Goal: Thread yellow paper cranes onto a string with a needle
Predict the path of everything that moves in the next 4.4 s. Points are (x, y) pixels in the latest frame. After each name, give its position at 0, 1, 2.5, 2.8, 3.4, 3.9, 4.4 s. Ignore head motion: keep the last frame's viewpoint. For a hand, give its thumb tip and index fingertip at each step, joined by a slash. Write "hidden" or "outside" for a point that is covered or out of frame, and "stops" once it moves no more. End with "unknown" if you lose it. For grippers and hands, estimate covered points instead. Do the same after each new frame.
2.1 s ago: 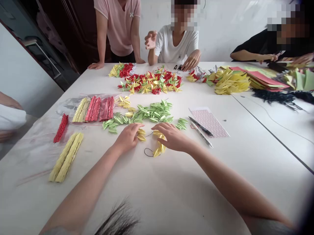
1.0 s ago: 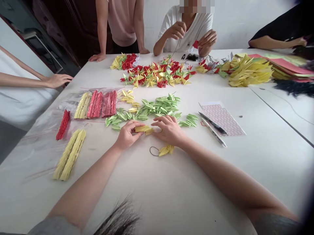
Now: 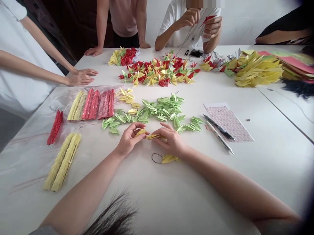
left hand: (147, 133)/(144, 128) (150, 137)/(150, 134) (149, 135)/(150, 134) (148, 134)/(149, 133) (150, 135)/(150, 135) (147, 131)/(147, 134) (145, 130)/(145, 133)
right hand: (154, 138)/(151, 136) (162, 130)/(163, 134) (160, 132)/(162, 138) (161, 132)/(163, 139) (158, 132)/(160, 140) (160, 132)/(158, 133) (167, 128)/(164, 131)

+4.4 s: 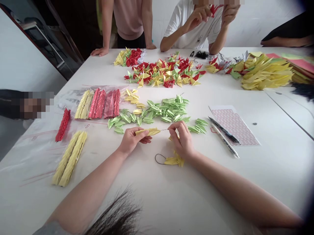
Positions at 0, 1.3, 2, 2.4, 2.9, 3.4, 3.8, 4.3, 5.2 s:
string of yellow paper cranes: (173, 158) (172, 158) (172, 157) (172, 158) (171, 158) (172, 156) (171, 158) (172, 159) (173, 151)
folded yellow paper crane: (143, 132) (154, 135) (158, 136) (158, 137) (153, 137) (151, 136) (148, 137) (146, 138) hidden
left hand: (150, 131)/(150, 134) (151, 131)/(152, 136) (155, 132)/(158, 139) (156, 134)/(157, 143) (157, 136)/(156, 144) (156, 136)/(156, 142) (157, 140)/(154, 141) (158, 139)/(156, 139) unknown
right hand: (172, 130)/(169, 132) (158, 138)/(158, 133) (155, 139)/(153, 133) (155, 141)/(154, 134) (153, 145)/(155, 131) (156, 144)/(157, 134) (159, 138)/(161, 141) (160, 137)/(159, 139) (167, 141)/(167, 137)

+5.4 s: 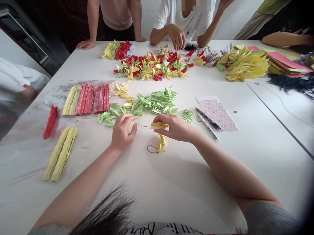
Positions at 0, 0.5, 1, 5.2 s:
string of yellow paper cranes: (161, 138) (166, 131) (164, 135) (156, 141)
left hand: (140, 124)/(140, 120) (154, 123)/(151, 127) (150, 122)/(150, 128) (148, 120)/(146, 128)
right hand: (156, 130)/(155, 125) (159, 119)/(156, 120) (154, 126)/(156, 124) (156, 113)/(153, 105)

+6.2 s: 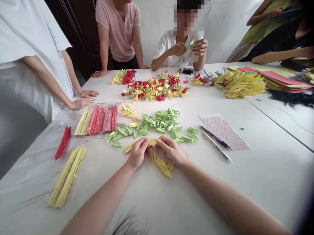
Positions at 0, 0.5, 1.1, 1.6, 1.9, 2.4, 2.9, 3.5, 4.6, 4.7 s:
string of yellow paper cranes: (161, 161) (161, 162) (162, 162) (160, 159) (160, 159) (159, 160) (157, 159) (157, 159) (158, 156) (158, 155)
left hand: (152, 139)/(152, 148) (152, 140)/(151, 147) (158, 146)/(154, 145) (154, 141)/(150, 145) (156, 142)/(152, 146) (159, 148)/(151, 151) (152, 139)/(150, 144) (158, 145)/(153, 147) (156, 145)/(156, 140) (156, 145)/(155, 142)
right hand: (157, 139)/(158, 148) (155, 142)/(154, 146) (156, 146)/(158, 144) (159, 142)/(158, 144) (157, 141)/(159, 145) (156, 141)/(158, 146) (154, 141)/(158, 145) (156, 140)/(159, 145) (156, 144)/(157, 145) (156, 143)/(156, 145)

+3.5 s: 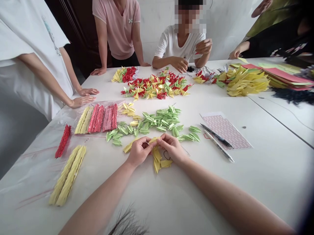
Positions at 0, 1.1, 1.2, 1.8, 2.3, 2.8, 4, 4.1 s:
left hand: (159, 143)/(154, 146) (156, 144)/(156, 138) (156, 144)/(156, 140) (158, 144)/(155, 147) (156, 144)/(155, 146) (157, 146)/(154, 141) stops
right hand: (157, 138)/(160, 143) (157, 142)/(158, 143) (157, 141)/(157, 144) (158, 143)/(158, 147) (160, 140)/(160, 145) (158, 146)/(155, 145) (158, 143)/(157, 146) (159, 143)/(160, 148)

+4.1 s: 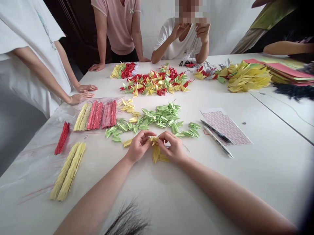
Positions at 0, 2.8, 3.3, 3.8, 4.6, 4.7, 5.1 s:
left hand: (155, 140)/(154, 135) (158, 145)/(156, 142) (155, 145)/(153, 141) (158, 145)/(156, 143) (152, 142)/(153, 138) stops

